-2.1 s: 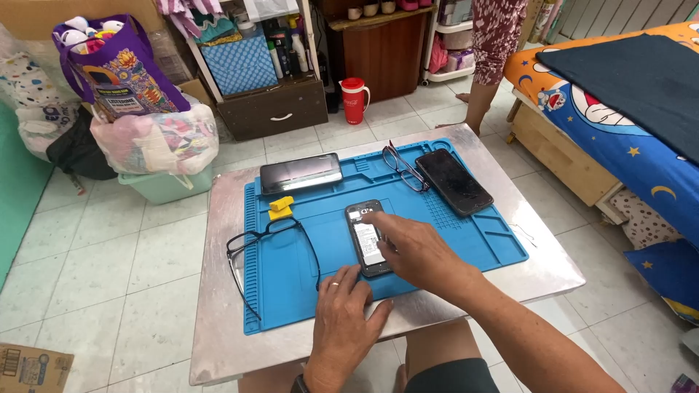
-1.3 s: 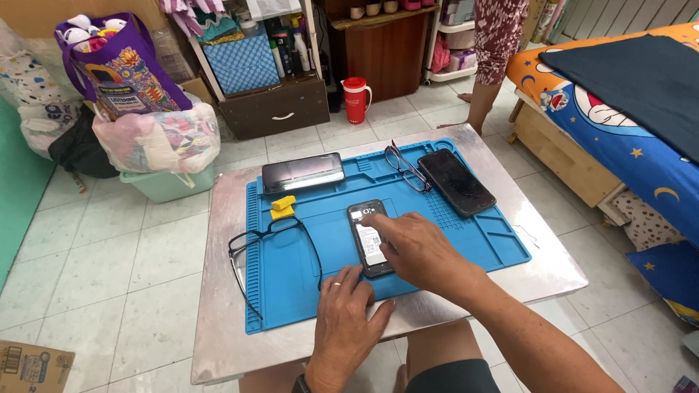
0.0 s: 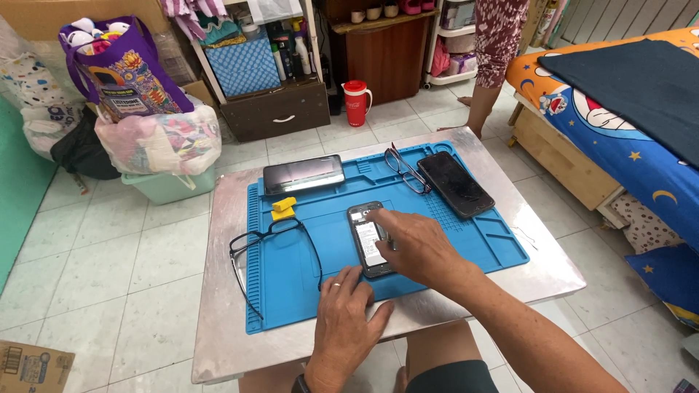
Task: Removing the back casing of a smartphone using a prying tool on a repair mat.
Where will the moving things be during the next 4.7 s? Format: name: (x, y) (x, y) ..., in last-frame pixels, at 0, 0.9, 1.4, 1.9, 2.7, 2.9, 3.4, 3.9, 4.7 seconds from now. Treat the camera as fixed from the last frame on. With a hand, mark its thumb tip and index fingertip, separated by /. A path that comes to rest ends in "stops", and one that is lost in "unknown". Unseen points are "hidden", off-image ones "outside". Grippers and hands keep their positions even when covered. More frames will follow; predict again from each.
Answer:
left hand: (389, 304)/(369, 306) (390, 304)/(370, 307) (389, 305)/(370, 306) (389, 305)/(371, 305) (390, 305)/(371, 307) (389, 305)/(371, 306) (388, 306)/(370, 305) (388, 304)/(370, 306) (378, 293)/(361, 291)
right hand: (383, 242)/(371, 221) (390, 241)/(370, 226) (376, 246)/(368, 229) (388, 239)/(372, 224) (387, 239)/(368, 230) (388, 238)/(368, 228) (388, 245)/(368, 238) (388, 242)/(363, 226) (375, 224)/(377, 215)

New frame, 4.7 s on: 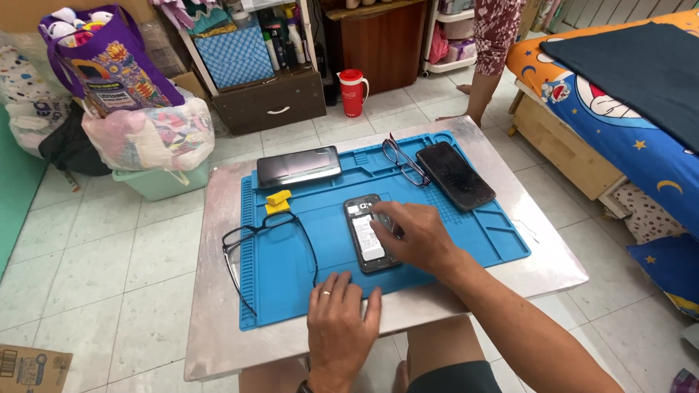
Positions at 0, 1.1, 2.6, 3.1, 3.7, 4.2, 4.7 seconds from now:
left hand: (377, 294)/(360, 292) (206, 187)/(202, 208) (214, 194)/(207, 217) stops
right hand: (373, 222)/(375, 214) (377, 211)/(378, 197) (382, 223)/(365, 208) (373, 211)/(365, 203) (380, 220)/(365, 203) stops

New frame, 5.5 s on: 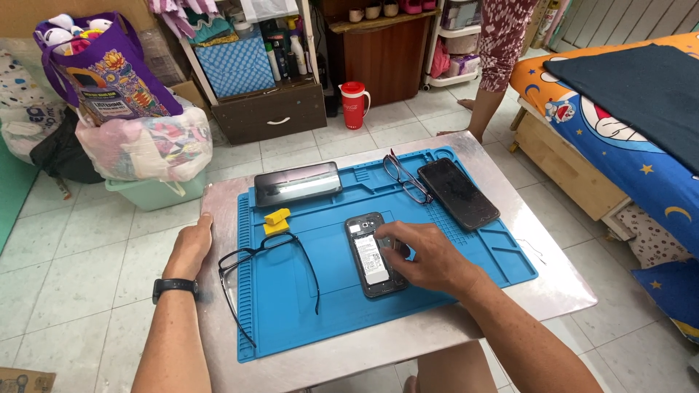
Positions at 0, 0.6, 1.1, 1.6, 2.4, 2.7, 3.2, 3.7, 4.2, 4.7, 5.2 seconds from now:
left hand: (213, 214)/(205, 239) (211, 215)/(204, 238) (213, 214)/(205, 238) (212, 214)/(204, 238) (213, 214)/(206, 239) (212, 214)/(204, 238) (212, 215)/(204, 239) (212, 214)/(204, 238) (212, 214)/(205, 237) (212, 214)/(205, 237) (188, 185)/(182, 177)
right hand: (386, 250)/(371, 236) (384, 252)/(363, 238) (388, 250)/(371, 235) (386, 242)/(375, 226) (383, 251)/(367, 238) (390, 243)/(395, 251) (385, 244)/(396, 254) (390, 243)/(382, 246) (394, 245)/(378, 248) (393, 243)/(377, 243) (390, 242)/(377, 240)

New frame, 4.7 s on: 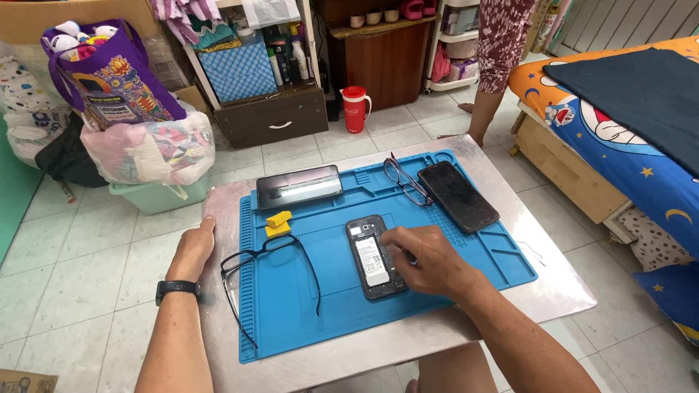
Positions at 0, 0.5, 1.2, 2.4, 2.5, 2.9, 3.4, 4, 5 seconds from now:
small dark precision screwdriver: (404, 253) (404, 251) (407, 245) (405, 247) (403, 248) (395, 178) (347, 194) (353, 207) (353, 208)
left hand: (215, 217)/(207, 240) (191, 189)/(185, 181) (355, 269)/(345, 274) (349, 268)/(355, 256) (352, 269)/(351, 263) (342, 254)/(349, 247) (346, 253)/(349, 245) (344, 261)/(348, 261) (346, 261)/(349, 260)
right hand: (394, 245)/(377, 245) (391, 245)/(377, 242) (399, 247)/(379, 235) (392, 250)/(385, 245) (394, 249)/(380, 240) (399, 164)/(385, 153) (345, 185)/(335, 176) (347, 200)/(341, 193) (344, 205)/(343, 195)

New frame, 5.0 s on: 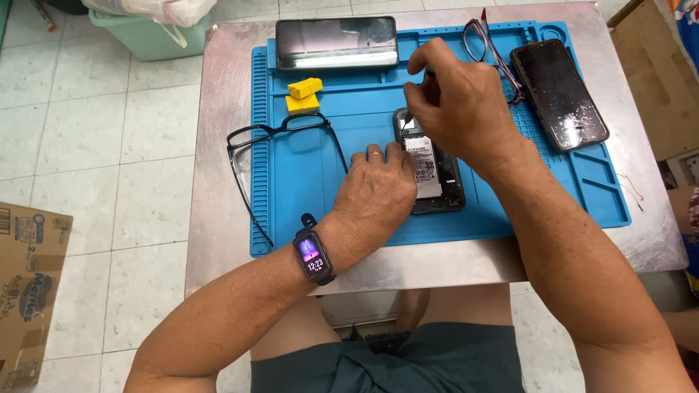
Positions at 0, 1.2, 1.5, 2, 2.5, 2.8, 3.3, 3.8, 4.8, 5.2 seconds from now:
small dark precision screwdriver: (424, 93) (417, 106) (415, 104) (414, 102) (413, 103) (418, 97) (417, 95) (413, 101) (414, 95) (415, 88)
left hand: (394, 166)/(397, 164) (394, 179)/(402, 167) stops
right hand: (410, 86)/(415, 69) (409, 99)/(399, 73) (405, 103)/(395, 69) (399, 100)/(398, 68) (396, 100)/(395, 67) (405, 101)/(401, 65) (402, 104)/(405, 67) (405, 104)/(400, 75) (416, 88)/(420, 97) (414, 82)/(422, 91)

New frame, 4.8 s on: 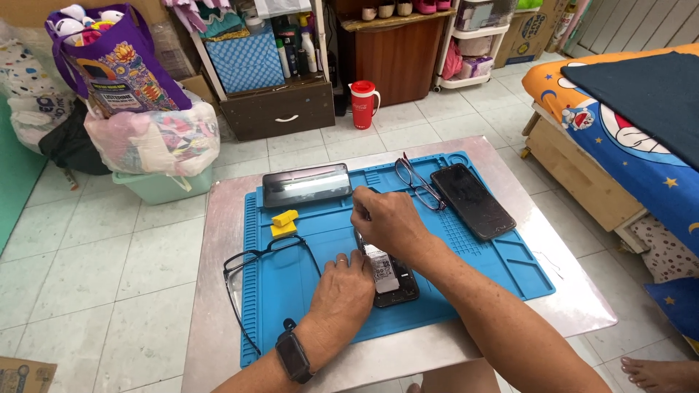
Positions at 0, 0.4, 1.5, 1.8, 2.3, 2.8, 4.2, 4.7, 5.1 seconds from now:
right hand: (363, 207)/(366, 213) (361, 203)/(367, 208) (358, 217)/(345, 199) (360, 224)/(338, 200) (360, 221)/(341, 195) (356, 216)/(343, 196) (357, 224)/(330, 201) (353, 219)/(341, 193) (358, 220)/(342, 196)

